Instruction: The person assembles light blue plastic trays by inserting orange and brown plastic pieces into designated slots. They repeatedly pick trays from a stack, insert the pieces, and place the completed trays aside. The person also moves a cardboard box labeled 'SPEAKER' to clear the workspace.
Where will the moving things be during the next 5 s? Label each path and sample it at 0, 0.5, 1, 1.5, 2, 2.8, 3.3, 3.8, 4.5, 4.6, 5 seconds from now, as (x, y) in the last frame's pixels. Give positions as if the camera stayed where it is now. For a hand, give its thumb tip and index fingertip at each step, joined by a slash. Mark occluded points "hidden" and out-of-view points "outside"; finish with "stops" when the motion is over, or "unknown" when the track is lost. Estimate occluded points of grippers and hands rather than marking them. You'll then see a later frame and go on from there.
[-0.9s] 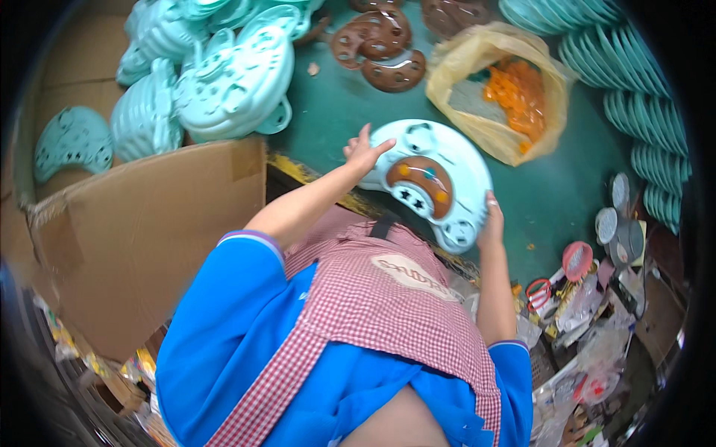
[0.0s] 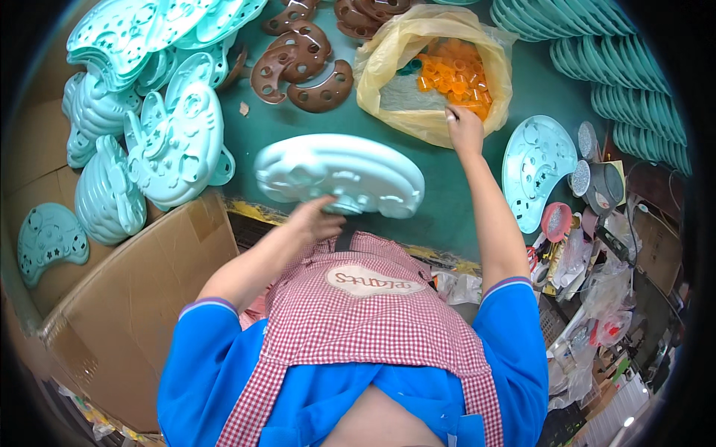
light blue plastic tray: (339, 174) (379, 163) (379, 163) (379, 163) (379, 163) (379, 163) (379, 163) (379, 163) (379, 163) (379, 163) (443, 135)
brown curved plastic piece: (326, 93) (326, 93) (326, 93) (326, 93) (336, 87) (308, 107) (310, 119) (378, 171) (375, 172) (376, 170) (422, 155)
small orange plastic button: hidden hidden (366, 170) (366, 171) (362, 173) (362, 173) (362, 173) (362, 173) (362, 173) (362, 173) (392, 133)
small orange plastic button: hidden hidden (403, 183) (402, 183) (401, 183) (401, 183) hidden hidden hidden hidden (441, 187)
small teal plastic button: hidden hidden hidden hidden hidden hidden hidden (386, 168) (386, 168) (386, 168) (429, 155)
left hand: (339, 197)/(328, 199) (423, 87)/(417, 80) (363, 177)/(369, 165) (368, 183)/(373, 174) (342, 91)/(341, 65) (305, 150)/(312, 129) (311, 137)/(305, 122) (354, 192)/(363, 159) (351, 195)/(373, 158) (355, 198)/(369, 152) (302, 131)/(289, 104)
right hand: (448, 114)/(448, 106) (445, 93)/(447, 87) (398, 193)/(403, 173) (398, 190)/(397, 170) (413, 71)/(412, 61) (407, 90)/(411, 78) (391, 177)/(384, 156) (388, 190)/(405, 156) (382, 172)/(392, 158) (385, 172)/(393, 155) (499, 218)/(500, 203)

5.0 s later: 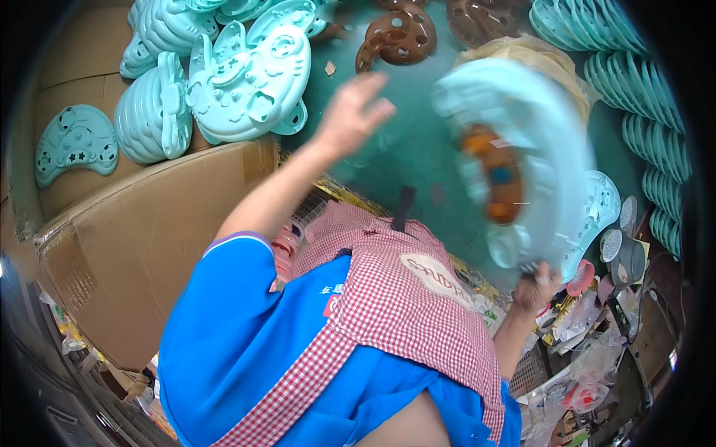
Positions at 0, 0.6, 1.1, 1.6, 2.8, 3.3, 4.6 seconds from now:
light blue plastic tray: (520, 162) (595, 243) stops
light blue plastic tray: (255, 80) (386, 140) (445, 165) stops
brown curved plastic piece: (371, 47) (371, 47) (371, 47) (371, 47) (378, 66) (366, 123) (430, 174)
yellow plastic bag of orange pieces: (531, 58) (527, 109) stops
left hand: (393, 109)/(384, 79) (357, 135)/(350, 134) (505, 101)/(506, 95) (418, 174)/(423, 168) (353, 65)/(369, 54) (366, 99)/(377, 90) (399, 190)/(429, 158)
right hand: (543, 255)/(547, 242) (536, 185)/(539, 174) (510, 126)/(515, 113) (456, 192)/(463, 184) (444, 178)/(450, 165) (435, 173)/(452, 165) (436, 173)/(448, 160)

